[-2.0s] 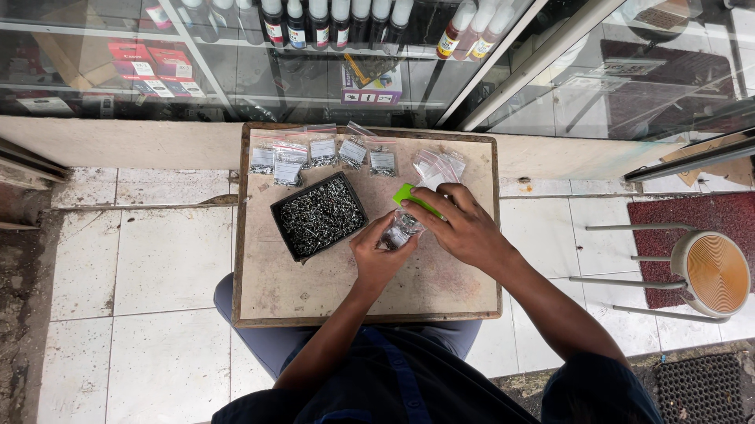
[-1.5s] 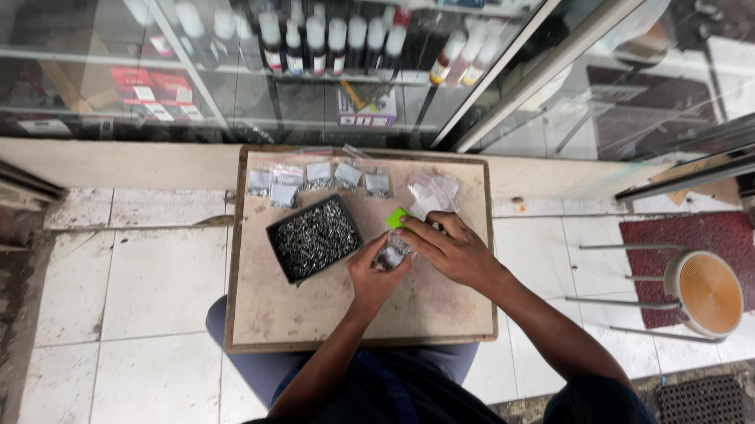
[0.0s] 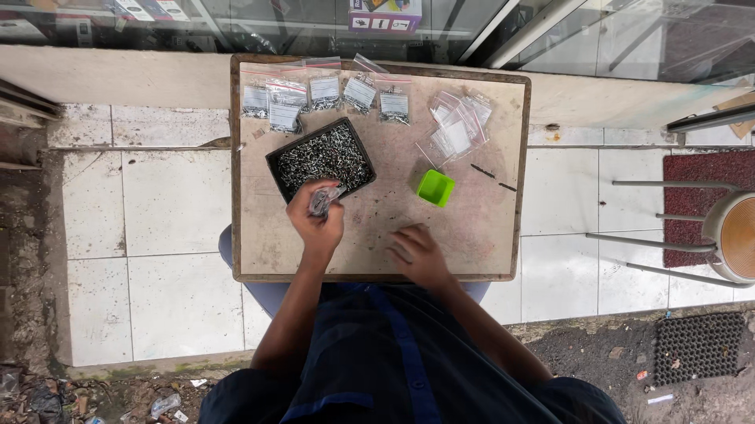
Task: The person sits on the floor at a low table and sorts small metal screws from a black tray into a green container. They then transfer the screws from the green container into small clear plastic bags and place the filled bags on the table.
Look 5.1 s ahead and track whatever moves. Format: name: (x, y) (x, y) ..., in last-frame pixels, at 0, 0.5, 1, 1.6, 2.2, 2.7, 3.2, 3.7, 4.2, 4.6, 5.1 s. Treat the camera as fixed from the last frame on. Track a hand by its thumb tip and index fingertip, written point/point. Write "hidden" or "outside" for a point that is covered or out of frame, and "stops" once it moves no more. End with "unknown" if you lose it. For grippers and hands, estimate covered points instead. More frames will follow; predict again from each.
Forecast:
clear zip bag filled with screws: (322, 201) (305, 211) (329, 217) (372, 197) (422, 148) (422, 189) (406, 230) (396, 241) (394, 243) (402, 248) (381, 236)
left hand: (336, 201)/(339, 187) (320, 209)/(319, 193) (351, 199)/(337, 194) (388, 193)/(376, 164) (404, 140)/(408, 134) (410, 186)/(416, 180) (398, 228)/(402, 229) (391, 245)/(391, 242) (384, 246)/(379, 247) (400, 251)/(401, 252) (380, 248)/(381, 245)
right hand: (388, 248)/(388, 234) (372, 229)/(371, 228) (380, 211)/(375, 209) (386, 206)/(387, 187) (443, 143)/(437, 144) (435, 186)/(436, 172) (413, 227)/(412, 229) (403, 245)/(404, 244) (408, 244)/(407, 245) (409, 249)/(408, 248) (401, 246)/(400, 240)

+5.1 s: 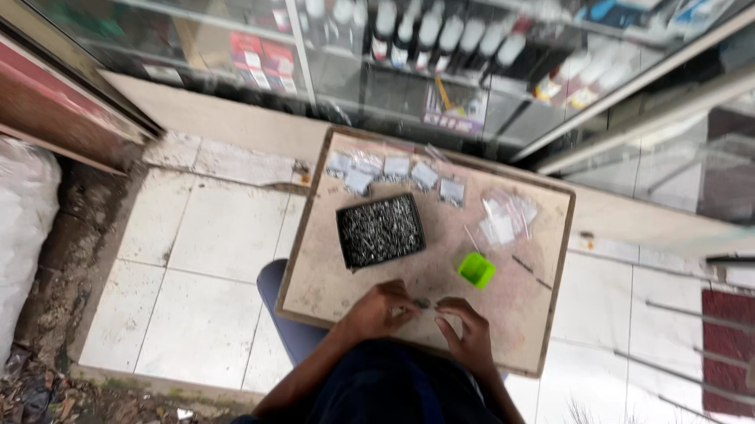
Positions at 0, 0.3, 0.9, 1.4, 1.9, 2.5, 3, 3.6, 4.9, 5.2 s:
small green plastic container: (477, 270) (477, 270) (477, 270) (477, 270) (477, 270) (477, 270) (457, 274) (455, 282) (458, 292) (458, 292)
clear zip bag filled with screws: (422, 304) (422, 312) (471, 219) (427, 163) (395, 170) stops
empty clear zip bag with white label: hidden hidden hidden hidden hidden hidden hidden hidden (465, 260) (432, 296)
left hand: (419, 315)/(422, 313) (417, 313)/(412, 306) (398, 259)/(383, 265) (379, 287)/(366, 298) (376, 286)/(365, 295) (376, 288)/(368, 292) (373, 258)/(353, 237) (348, 188)/(346, 181) (434, 312)/(434, 298) (426, 312)/(428, 294)
right hand: (439, 318)/(439, 311) (438, 315)/(436, 315) (490, 201)/(488, 199) (447, 146)/(443, 149) (413, 160)/(415, 152) (435, 167)/(428, 158) (444, 285)/(466, 257) (435, 299)/(469, 270) (472, 279)/(470, 277) (444, 306)/(437, 304)

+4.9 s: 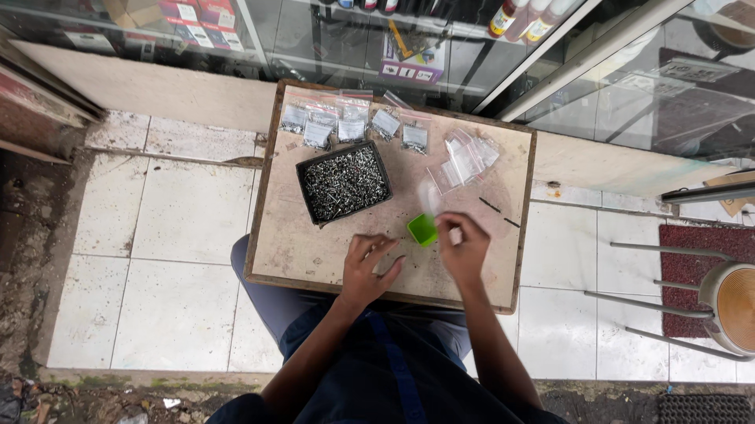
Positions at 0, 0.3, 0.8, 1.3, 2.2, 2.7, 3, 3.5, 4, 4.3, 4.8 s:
empty clear zip bag with white label: (429, 200) (398, 237) (393, 249) (381, 250) (412, 246) (401, 220) (396, 225) (393, 221) (410, 212) (402, 205) (423, 215)
left hand: (402, 252)/(400, 237) (393, 253)/(392, 233) (379, 251)/(381, 250) (390, 266)/(385, 266) (394, 246)/(404, 234) (393, 229)/(394, 198) (396, 229)/(390, 198) (406, 236)/(393, 209) (429, 225)/(392, 191) (427, 210)/(400, 192) (425, 234)/(415, 216)
right hand: (438, 219)/(436, 215) (411, 245)/(404, 244) (379, 264)/(379, 262) (398, 252)/(409, 246) (411, 244)/(409, 250) (409, 226)/(407, 235) (403, 240)/(400, 240) (402, 229)/(407, 244) (425, 220)/(422, 216) (401, 208)/(403, 215) (420, 209)/(425, 200)

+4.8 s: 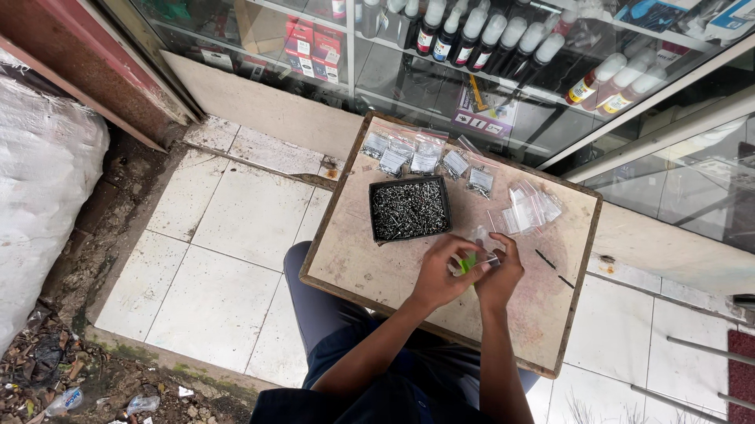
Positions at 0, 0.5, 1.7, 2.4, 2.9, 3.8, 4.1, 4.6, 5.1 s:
small green plastic container: (470, 266) (470, 266) (470, 266) (470, 266) (484, 256) (478, 258) stops
empty clear zip bag with white label: (485, 247) (450, 267) (462, 254) (454, 267) (427, 261) (451, 262) (451, 267) (458, 259) (463, 253)
left hand: (486, 265)/(479, 246) (461, 274)/(455, 259) (449, 256)/(448, 250) (441, 295)/(452, 250) (420, 274)/(424, 256) (440, 283)/(432, 248) (425, 284)/(440, 255) (423, 267)/(425, 256) (420, 260)/(419, 249)
right hand: (481, 243)/(489, 234) (452, 271)/(458, 231) (465, 268)/(471, 236) (469, 270)/(472, 245) (470, 277)/(495, 242) (440, 285)/(439, 290) (446, 283)/(446, 290) (472, 286)/(457, 269) (455, 292)/(454, 270)

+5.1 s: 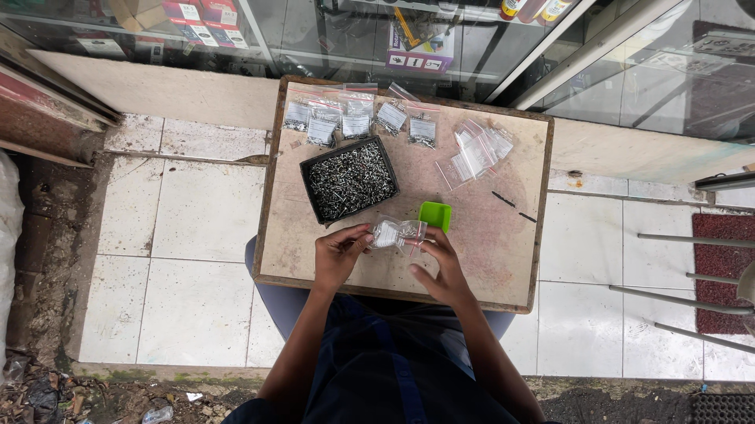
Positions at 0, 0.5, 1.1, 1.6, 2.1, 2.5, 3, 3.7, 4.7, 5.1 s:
empty clear zip bag with white label: (395, 233) (396, 241) (395, 242) (329, 237) stops
handful of small metal screws: hidden hidden hidden hidden hidden hidden hidden (353, 179) (370, 177) (376, 180)
left hand: (370, 236)/(368, 225) (386, 259)/(376, 216) (386, 259)/(392, 227) (368, 254)/(351, 226) (331, 239)/(333, 239) (325, 235)/(332, 232) (325, 234)/(334, 233) (334, 167)/(348, 180) (359, 162)/(374, 144) (361, 164)/(376, 149)
right hand: (410, 264)/(405, 241) (409, 256)/(403, 255) (401, 257)/(397, 259) (370, 222)/(381, 191) (316, 223)/(313, 198) (319, 211)/(320, 206) (320, 206)/(338, 214) (351, 140)/(353, 168) (357, 170)/(361, 194) (387, 158)/(369, 152)

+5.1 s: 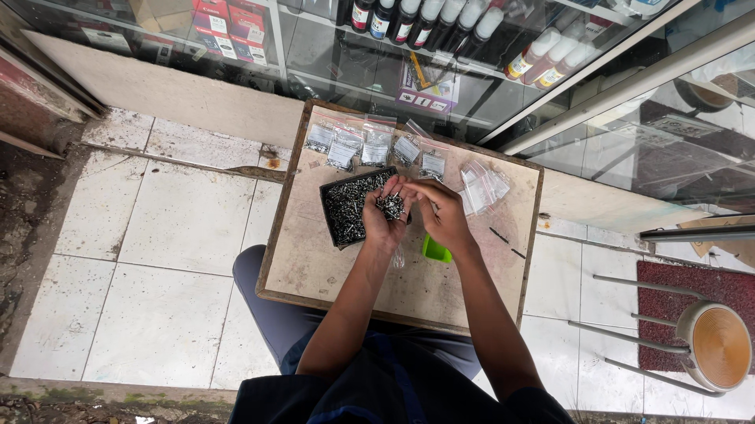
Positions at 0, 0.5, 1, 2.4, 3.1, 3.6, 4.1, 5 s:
handful of small metal screws: (390, 206) (390, 209) hidden hidden (416, 251) hidden hidden (434, 252)
left hand: (378, 189)/(394, 178) (384, 193)/(402, 177) (385, 195)/(381, 210) (449, 253)/(432, 277) (425, 227)/(428, 248) (399, 223)/(392, 240) (445, 217)/(437, 243) (445, 217)/(441, 258)
right hand: (420, 190)/(405, 183) (396, 213)/(393, 206) (456, 245)/(455, 235) (433, 272)/(433, 260) (458, 244)/(463, 231) (431, 279)/(434, 272) (453, 265)/(449, 259) (462, 251)/(457, 240)

